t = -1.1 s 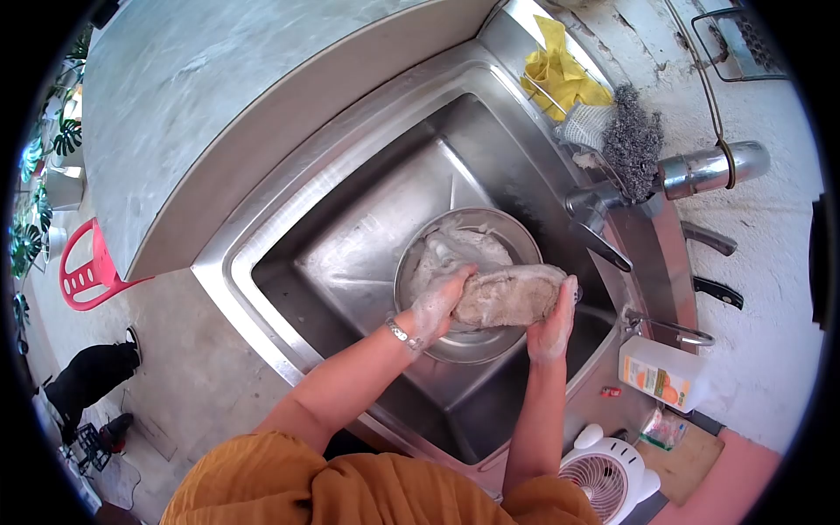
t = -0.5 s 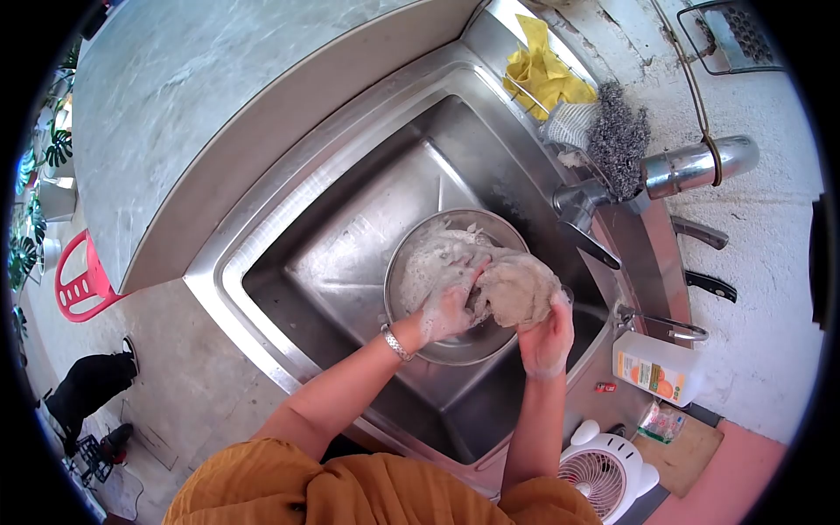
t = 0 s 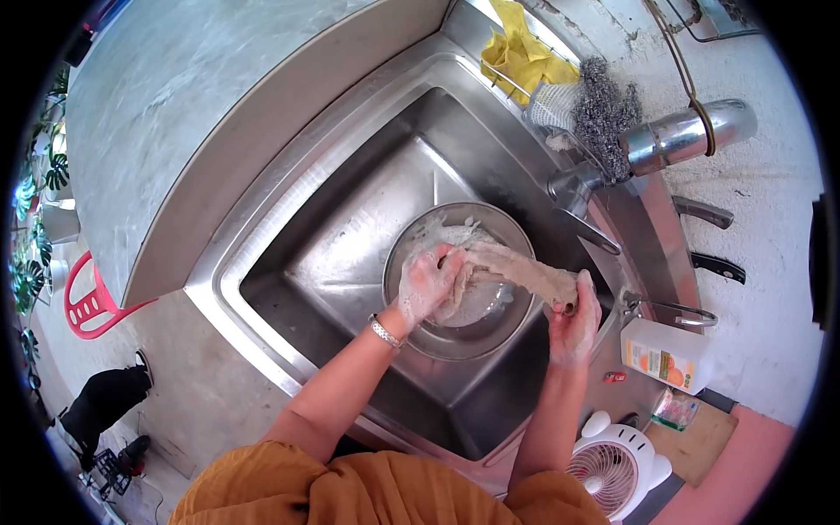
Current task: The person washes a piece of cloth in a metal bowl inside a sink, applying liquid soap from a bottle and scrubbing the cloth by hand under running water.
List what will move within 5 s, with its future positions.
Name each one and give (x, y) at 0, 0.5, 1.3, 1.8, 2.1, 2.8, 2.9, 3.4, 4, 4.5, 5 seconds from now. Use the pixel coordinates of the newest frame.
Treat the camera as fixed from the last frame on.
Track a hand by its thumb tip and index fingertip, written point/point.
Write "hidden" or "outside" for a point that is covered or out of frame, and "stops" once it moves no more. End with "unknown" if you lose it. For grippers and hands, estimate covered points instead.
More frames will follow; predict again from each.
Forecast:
soapy beige cloth: (509, 270) (454, 270) (453, 281) (459, 265) (459, 270) (455, 278) (457, 267) (492, 281) (461, 286) (462, 288) (437, 279)
left hand: (462, 266)/(455, 248) (424, 254)/(412, 242) (431, 234)/(468, 256) (457, 264)/(470, 263) (459, 267)/(474, 263) (453, 280)/(468, 272) (452, 275)/(461, 275) (459, 268)/(461, 249) (463, 262)/(465, 262) (433, 257)/(422, 245) (430, 239)/(460, 256)
right hand: (590, 276)/(575, 275) (482, 267)/(496, 239) (472, 286)/(472, 255) (460, 255)/(474, 241) (462, 263)/(476, 246) (432, 308)/(453, 282) (454, 285)/(470, 263) (547, 300)/(539, 278) (466, 299)/(467, 277) (506, 279)/(518, 264) (439, 291)/(446, 258)

